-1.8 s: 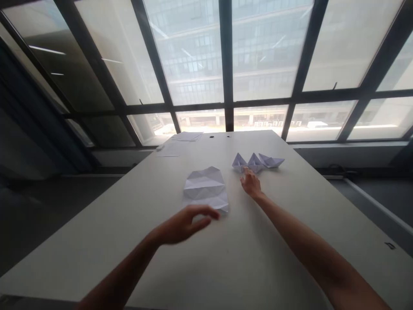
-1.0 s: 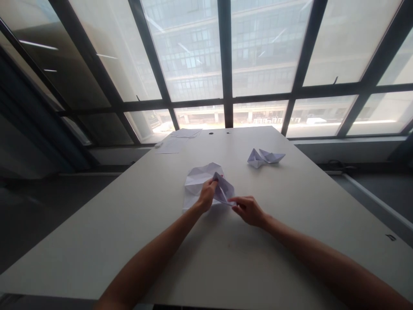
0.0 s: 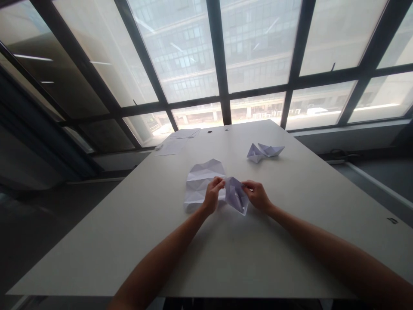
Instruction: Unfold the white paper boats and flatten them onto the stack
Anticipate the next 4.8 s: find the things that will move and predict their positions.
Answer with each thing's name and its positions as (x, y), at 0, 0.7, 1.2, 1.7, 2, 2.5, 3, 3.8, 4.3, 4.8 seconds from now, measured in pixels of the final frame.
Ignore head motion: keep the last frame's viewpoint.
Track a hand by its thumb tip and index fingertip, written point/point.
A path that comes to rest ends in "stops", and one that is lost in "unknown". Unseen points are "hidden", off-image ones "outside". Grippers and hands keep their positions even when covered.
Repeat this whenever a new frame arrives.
white paper boat: (236, 195) (235, 195) (235, 195) (237, 188) (233, 186) (230, 187) (237, 176) (234, 172) (227, 182) (233, 179)
left hand: (225, 181)/(225, 186) (235, 187)/(227, 181) (232, 187)/(231, 191) (231, 185)/(226, 175) (228, 186)/(230, 187) (223, 188)/(224, 190) (225, 188)/(226, 185) (219, 180)/(219, 178) (202, 171)/(201, 167) (208, 184)/(206, 189)
right hand: (242, 187)/(236, 188) (244, 186)/(239, 184) (242, 187)/(238, 185) (247, 184)/(248, 190) (247, 184)/(244, 176) (238, 200)/(242, 203) (263, 175)/(261, 177) (258, 171)/(260, 178) (255, 174)/(255, 180) (260, 171)/(262, 178)

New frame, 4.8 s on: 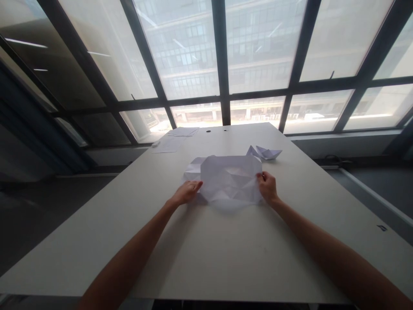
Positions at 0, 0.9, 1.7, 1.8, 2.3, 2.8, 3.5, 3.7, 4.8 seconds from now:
white paper boat: (230, 181) (203, 181) (216, 199) (219, 203) (216, 206) (219, 211) (213, 203) (210, 202) (207, 195)
left hand: (205, 185)/(203, 189) (187, 162)/(178, 148) (222, 200)/(223, 187) (224, 203)/(225, 188) (200, 176)/(199, 172) (207, 181)/(207, 176) (197, 176)/(193, 173) (195, 176)/(192, 172) (219, 192)/(218, 181)
right hand: (257, 173)/(259, 180) (222, 186)/(225, 183) (228, 179)/(225, 175) (226, 188)/(224, 180) (224, 196)/(225, 182) (224, 199)/(222, 188) (217, 217)/(212, 199) (215, 219)/(210, 200) (250, 168)/(253, 159)

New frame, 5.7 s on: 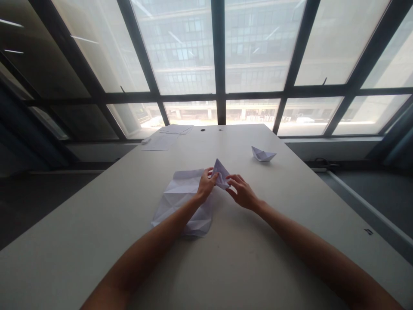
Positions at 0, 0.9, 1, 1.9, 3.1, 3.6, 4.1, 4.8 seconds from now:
white paper boat: (221, 175) (225, 199) (228, 196) (230, 196) (235, 184) (232, 181) (230, 188) (230, 180)
left hand: (218, 172)/(215, 170) (226, 183)/(220, 183) (227, 184)/(223, 186) (222, 180)/(229, 185) (223, 181)/(226, 176) (222, 177)/(224, 179) (217, 173)/(220, 173) (207, 166)/(211, 174)
right hand: (227, 190)/(225, 189) (230, 187)/(227, 188) (232, 184)/(231, 193) (233, 184)/(230, 191) (244, 176)/(240, 180) (243, 176)/(241, 180) (239, 182)/(239, 186) (247, 175)/(247, 182)

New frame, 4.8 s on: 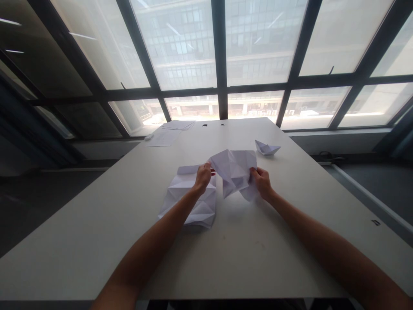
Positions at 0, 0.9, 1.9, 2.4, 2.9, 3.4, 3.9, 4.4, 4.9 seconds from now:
white paper boat: (234, 172) (240, 160) (206, 179) (189, 193) (189, 194) (188, 194) (189, 200) stops
left hand: (211, 160)/(215, 167) (216, 165)/(213, 160) (181, 197)/(159, 174) (183, 218)/(179, 203) (160, 196)/(165, 196) (167, 202)/(160, 189) (194, 182)/(194, 175) (202, 187)/(203, 176) (194, 178)/(192, 168)
right hand: (251, 168)/(251, 175) (259, 163)/(257, 168) (232, 163)/(231, 165) (199, 173)/(201, 168) (193, 196)/(197, 181) (189, 203)/(189, 186) (190, 201)/(187, 193) (215, 173)/(214, 172) (211, 170)/(212, 171)

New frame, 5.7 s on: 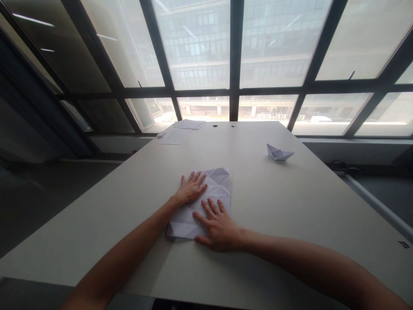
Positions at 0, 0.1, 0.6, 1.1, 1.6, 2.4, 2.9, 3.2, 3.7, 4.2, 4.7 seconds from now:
white paper boat: (201, 202) (202, 201) (200, 197) (194, 194) stops
white paper boat: (279, 153) (279, 153) (279, 153) (279, 151) (240, 177) (240, 184) (236, 182) (238, 174) (244, 168) (243, 171) (243, 175)
left hand: (205, 185)/(204, 174) (207, 184)/(207, 174) (222, 176)/(220, 168) (217, 174)/(215, 167) (231, 170)/(232, 165) (231, 173)/(232, 176) (230, 169)/(228, 177) (226, 166)/(227, 166) (241, 186)/(238, 178) (230, 169)/(230, 172) (228, 171)/(227, 170)
right hand: (197, 241)/(195, 213) (195, 238)/(193, 210) (238, 179)/(233, 177) (277, 154)/(278, 156) (246, 168)/(240, 170) (257, 172)/(251, 174) (244, 178)/(241, 176) (251, 173)/(249, 174) (263, 167)/(263, 175) stops

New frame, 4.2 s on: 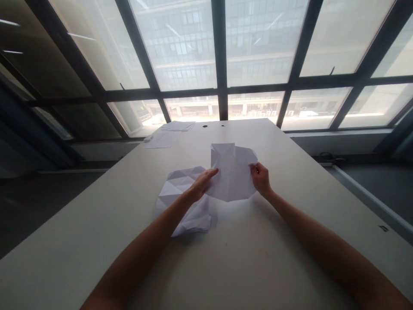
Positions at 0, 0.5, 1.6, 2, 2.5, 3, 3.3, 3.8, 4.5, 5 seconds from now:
white paper boat: (182, 201) (182, 201) (182, 201) (182, 201) (182, 201) (182, 201) (182, 201) (182, 201) (219, 178) (201, 202)
white paper boat: (232, 172) (231, 176) (212, 178) (177, 184) (164, 204) (164, 205) (164, 201) (174, 183) (179, 182) (177, 178)
left hand: (219, 171)/(220, 174) (217, 172)/(216, 172) (183, 164)/(185, 151) (149, 182)/(149, 178) (146, 219)/(137, 203) (156, 191)/(159, 186) (159, 191)/(161, 178) (162, 176)/(160, 166) (170, 182)/(168, 172) (169, 181)/(167, 172)
right hand: (252, 165)/(255, 172) (249, 167)/(252, 173) (243, 166)/(242, 169) (217, 152)/(217, 148) (186, 200)/(187, 184) (189, 211)/(189, 191) (196, 173)/(197, 165) (209, 155)/(210, 156) (209, 189)/(209, 177) (187, 213)/(188, 206)

